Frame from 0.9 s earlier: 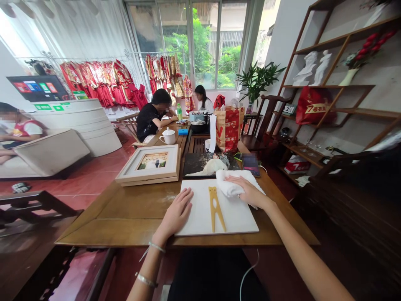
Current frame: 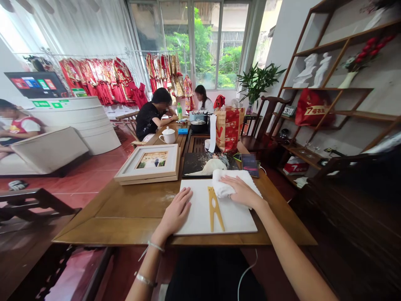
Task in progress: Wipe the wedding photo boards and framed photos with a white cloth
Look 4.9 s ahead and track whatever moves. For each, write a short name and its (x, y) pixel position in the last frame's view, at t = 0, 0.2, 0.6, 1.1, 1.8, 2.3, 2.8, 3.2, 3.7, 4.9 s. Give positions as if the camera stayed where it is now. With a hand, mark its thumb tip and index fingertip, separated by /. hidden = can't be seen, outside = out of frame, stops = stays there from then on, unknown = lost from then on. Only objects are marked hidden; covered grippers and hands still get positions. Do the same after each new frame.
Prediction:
folded white cloth: (234, 184) (240, 199) (247, 213) (225, 199) (219, 185) (225, 225) (211, 243) (208, 185) (218, 182) (224, 228)
right hand: (235, 196)/(219, 181) (242, 218)/(220, 196) (256, 235)/(226, 209) (221, 218)/(206, 197) (215, 197)/(205, 181) (227, 249)/(203, 224) (203, 276)/(185, 242) (203, 194)/(196, 188) (215, 195)/(203, 182) (238, 254)/(202, 231)

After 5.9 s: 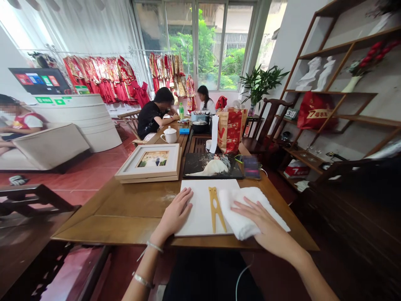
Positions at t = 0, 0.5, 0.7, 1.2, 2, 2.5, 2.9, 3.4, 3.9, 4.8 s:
folded white cloth: (251, 212) (242, 202) (253, 221) (240, 187) (233, 183) (255, 233) (230, 185) (225, 232) (224, 197) (212, 238)
right hand: (263, 236)/(231, 210) (249, 225)/(223, 201) (268, 247)/(233, 221) (242, 203)/(224, 186) (232, 196)/(220, 182) (260, 259)/(229, 227) (221, 193)/(214, 178) (232, 263)/(199, 228) (219, 214)/(206, 193) (205, 267)/(186, 234)

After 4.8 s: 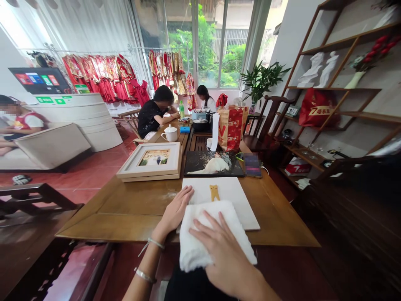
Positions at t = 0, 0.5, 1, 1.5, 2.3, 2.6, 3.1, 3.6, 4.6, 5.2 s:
folded white cloth: (213, 235) (209, 181) (219, 179) (211, 180) (249, 218) (236, 184) (251, 215) (245, 194) (243, 186) (253, 215)
right hand: (207, 263)/(187, 231) (206, 193)/(194, 181) (212, 188)/(201, 179) (209, 192)/(195, 179) (252, 239)/(224, 210) (235, 198)/(218, 182) (262, 241)/(227, 213) (248, 212)/(226, 191) (240, 198)/(226, 181) (260, 239)/(228, 211)

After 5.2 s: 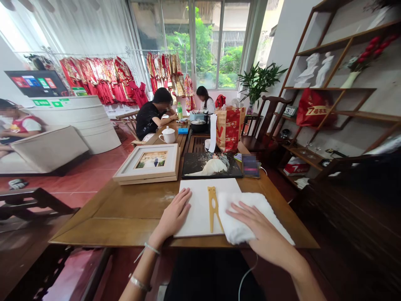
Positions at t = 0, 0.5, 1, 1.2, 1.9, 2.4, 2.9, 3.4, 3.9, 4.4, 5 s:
folded white cloth: (252, 217) (229, 201) (237, 206) (230, 188) (220, 240) (205, 222) (213, 204) (194, 186) (218, 190) (217, 214) (221, 223)
left hand: (189, 204)/(193, 193) (189, 204)/(193, 193) (189, 204)/(193, 193) (189, 204)/(193, 193) (188, 203)/(194, 193) (184, 198)/(191, 192) (187, 204)/(193, 194) (188, 204)/(192, 203) (187, 204)/(193, 193) stops
right hand: (259, 242)/(227, 214) (226, 221)/(208, 197) (241, 228)/(215, 204) (225, 199)/(214, 183) (211, 272)/(191, 236) (189, 241)/(185, 213) (213, 221)/(199, 201) (187, 196)/(177, 188) (213, 204)/(201, 189) (224, 235)/(199, 218) (223, 250)/(196, 221)

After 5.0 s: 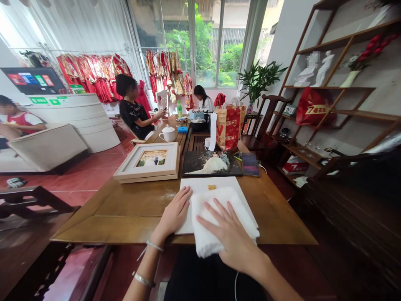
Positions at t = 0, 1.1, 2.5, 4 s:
folded white cloth: (222, 220) (250, 220) (242, 186) (250, 213)
right hand: (224, 246)/(197, 218) (258, 245)/(227, 216) (243, 200)/(224, 183) (241, 231)/(226, 210)

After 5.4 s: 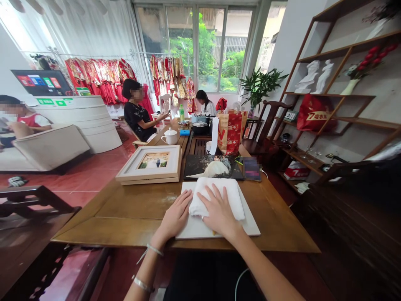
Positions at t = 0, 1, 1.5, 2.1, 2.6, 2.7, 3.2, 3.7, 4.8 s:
folded white cloth: (217, 198) (200, 186) (225, 193) (228, 190) (228, 234) (231, 226) (221, 191) (254, 210) (247, 198)
right hand: (200, 216)/(198, 194) (192, 192)/(185, 190) (219, 210)/(206, 195) (229, 208)/(210, 189) (240, 270)/(203, 237) (246, 254)/(211, 226) (218, 210)/(202, 191) (258, 232)/(229, 205) (244, 213)/(226, 193)

